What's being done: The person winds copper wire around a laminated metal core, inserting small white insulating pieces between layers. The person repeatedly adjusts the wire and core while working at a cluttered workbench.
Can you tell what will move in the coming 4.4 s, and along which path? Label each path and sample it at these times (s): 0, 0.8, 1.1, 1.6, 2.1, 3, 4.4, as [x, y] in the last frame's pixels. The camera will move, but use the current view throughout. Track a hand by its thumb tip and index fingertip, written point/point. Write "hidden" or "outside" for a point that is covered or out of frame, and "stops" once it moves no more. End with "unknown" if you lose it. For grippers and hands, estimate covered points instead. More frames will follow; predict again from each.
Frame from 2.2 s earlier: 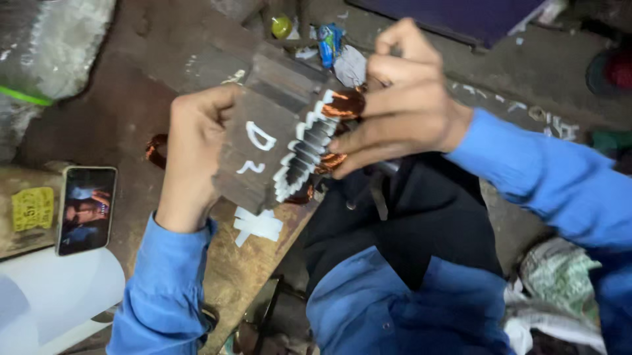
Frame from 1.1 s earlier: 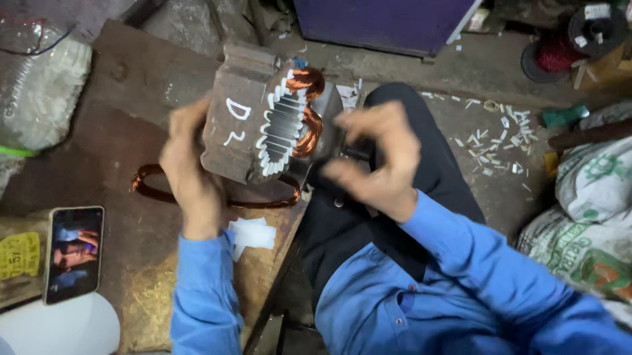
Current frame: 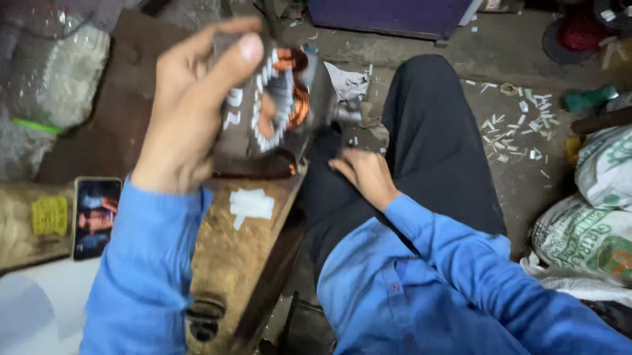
laminated metal stator core: [252, 99] [261, 57] [278, 39] [284, 45] [233, 106] [233, 89] [266, 77]
metal vise handle: [341, 133] [344, 101] [345, 119] [372, 115] [363, 116] [337, 118] [351, 142]
left hand: [254, 52]/[261, 34] [267, 0]/[288, 23] outside/[270, 4] [259, 24]/[288, 6] [227, 95]/[215, 17] [204, 113]/[187, 58] [240, 80]/[242, 72]
right hand: [331, 165]/[344, 165] [327, 127]/[339, 120] [324, 161]/[345, 152] [360, 68]/[362, 48] [305, 226]/[289, 201] [302, 153]/[341, 88] [355, 143]/[346, 154]

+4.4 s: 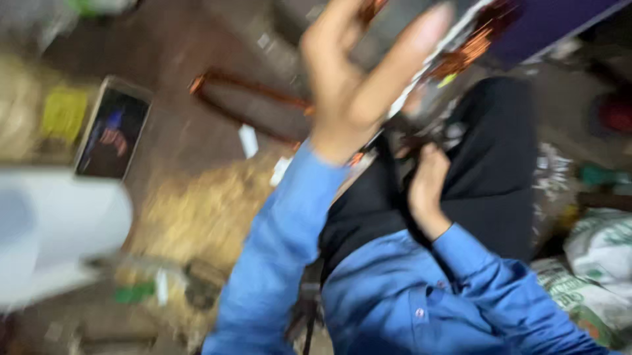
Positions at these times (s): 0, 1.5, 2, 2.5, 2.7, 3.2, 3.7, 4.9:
laminated metal stator core: [415, 39] [428, 28] [442, 26] [424, 42] stops
copper wire coil: [267, 110] [267, 110] [267, 110] [267, 110] [258, 107] [278, 85] [390, 190] [470, 211]
metal vise handle: [415, 143] hidden hidden [454, 134] stops
left hand: [414, 32]/[408, 22] outside outside [263, 154]/[251, 153] [282, 218]/[275, 214] [300, 216]/[282, 206] [281, 189]/[294, 206] [338, 232]/[331, 265]
right hand: [422, 146]/[403, 154] [481, 56]/[481, 16] [476, 41]/outside [357, 186]/[359, 171] [323, 160]/[323, 145] [310, 145]/[323, 139] [459, 206]/[479, 206] [630, 150]/[569, 166]

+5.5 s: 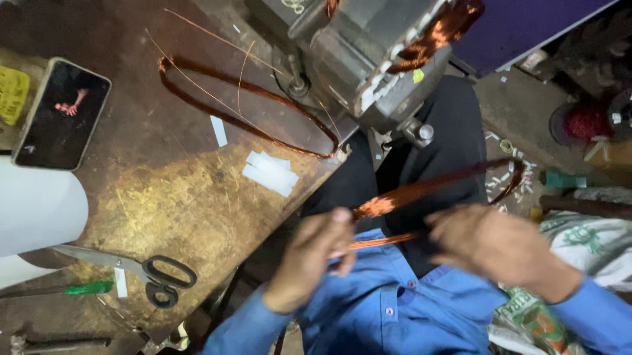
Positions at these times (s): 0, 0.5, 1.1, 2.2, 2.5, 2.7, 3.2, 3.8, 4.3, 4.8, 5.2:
copper wire coil: [434, 202] [401, 187] [383, 177] [435, 105] [408, 119] [404, 120] [407, 125] [420, 115] [412, 104] [440, 141] [440, 141]
left hand: [337, 208]/[338, 247] [324, 182]/[325, 214] [261, 25]/[255, 12] [370, 32]/[381, 14] [318, 17]/[361, 4] [312, 24]/[344, 11] [347, 35]/outside [312, 59]/[351, 39] [319, 52]/[357, 24] [224, 128]/[211, 123] [288, 223]/[279, 217]
right hand: [432, 260]/[433, 237] [372, 210]/[366, 191] [341, 199]/[345, 184] [414, 106]/[463, 76] [430, 97]/[440, 85] [434, 99]/[443, 90] [420, 99]/[431, 89] [400, 110]/[411, 107] [394, 117]/[402, 109] [303, 217]/[292, 192] [324, 197]/[323, 189]

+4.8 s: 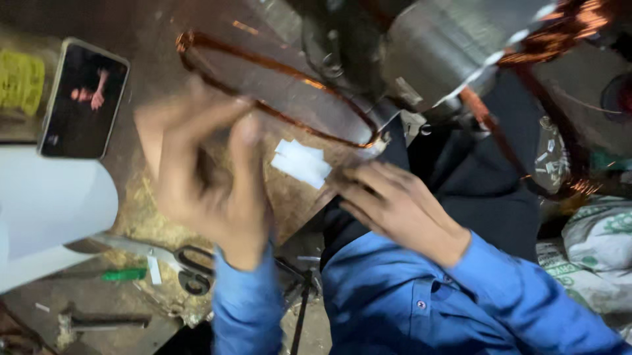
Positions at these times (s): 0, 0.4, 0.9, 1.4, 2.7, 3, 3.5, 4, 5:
white insulating strip: hidden [343, 175] [326, 180] [358, 219] [427, 223] [483, 94] hidden hidden hidden
white insulating strip: hidden hidden hidden hidden hidden hidden hidden [314, 179] [422, 241]
left hand: [269, 118]/[253, 112] [325, 215]/[314, 208] [320, 191]/[324, 187] [364, 237]/[347, 211] [412, 223]/[404, 212] [390, 131]/[333, 30] [377, 101]/[346, 75] [263, 195]/[274, 184] [415, 255]/[405, 243]
right hand: [344, 210]/[333, 184] [365, 187]/[365, 178] [341, 182]/[341, 153] [368, 221]/[368, 208] [445, 225]/[449, 211] [497, 115]/[519, 102] [409, 152]/[468, 83] [335, 221]/[320, 196] [419, 244]/[417, 232]

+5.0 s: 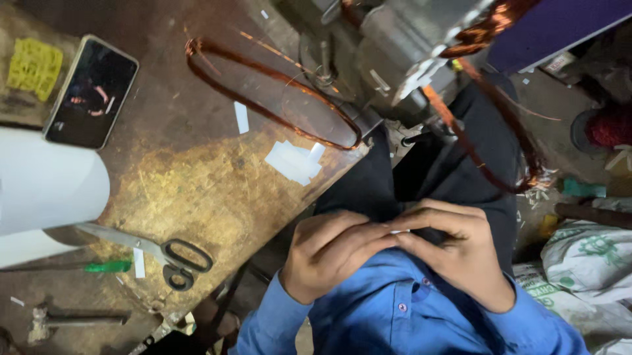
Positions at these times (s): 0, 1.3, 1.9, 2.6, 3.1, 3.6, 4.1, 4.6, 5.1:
copper wire coil: [484, 128] [484, 128] [484, 128] [475, 159] [450, 141] [448, 118] [450, 151] [490, 91] [453, 108]
white insulating strip: [400, 232] [468, 65] hidden hidden hidden hidden hidden hidden hidden
left hand: [393, 242]/[383, 228] [411, 120]/[407, 5] outside [356, 17]/outside [344, 30]/outside [327, 27]/outside [458, 223]/[464, 203] [400, 145]/[445, 111] [383, 25]/[379, 8]
right hand: [398, 237]/[396, 225] [476, 67]/[496, 55] [454, 205]/[490, 150] [437, 256]/[442, 219] [453, 216]/[447, 210] [479, 198]/[470, 188] [575, 213]/[512, 160] [540, 80]/[531, 84] [468, 40]/[507, 47]

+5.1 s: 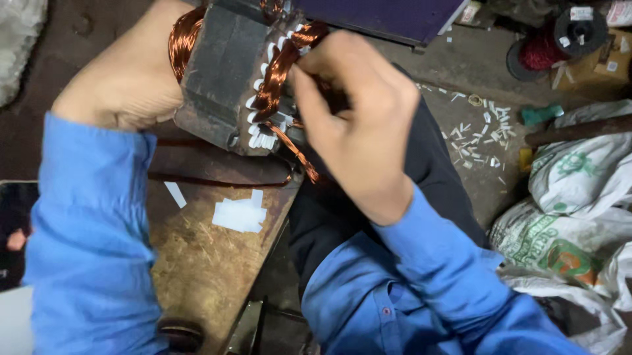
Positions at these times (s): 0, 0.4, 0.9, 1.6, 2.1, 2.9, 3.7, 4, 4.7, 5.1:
copper wire coil: [301, 148] [314, 140] [325, 158] [319, 168] [320, 159] [332, 97] [344, 117] [301, 89] [326, 128] [325, 125]
left hand: [236, 83]/[229, 69] [241, 82]/[224, 69] [196, 86]/[191, 88] [186, 91]/[176, 87] [218, 100]/[215, 96] [224, 96]/[253, 64] [217, 97]/[248, 88] [215, 106]/[237, 96] [193, 117]/[220, 76] [193, 124]/[225, 86]
right hand: [300, 78]/[328, 77] [325, 98]/[347, 83] [344, 99]/[341, 88] [333, 93]/[339, 99] [284, 152]/[313, 92] [311, 95]/[315, 80] [364, 160]/[369, 115] [278, 125]/[266, 92] [294, 160]/[303, 148] [290, 149]/[298, 144]

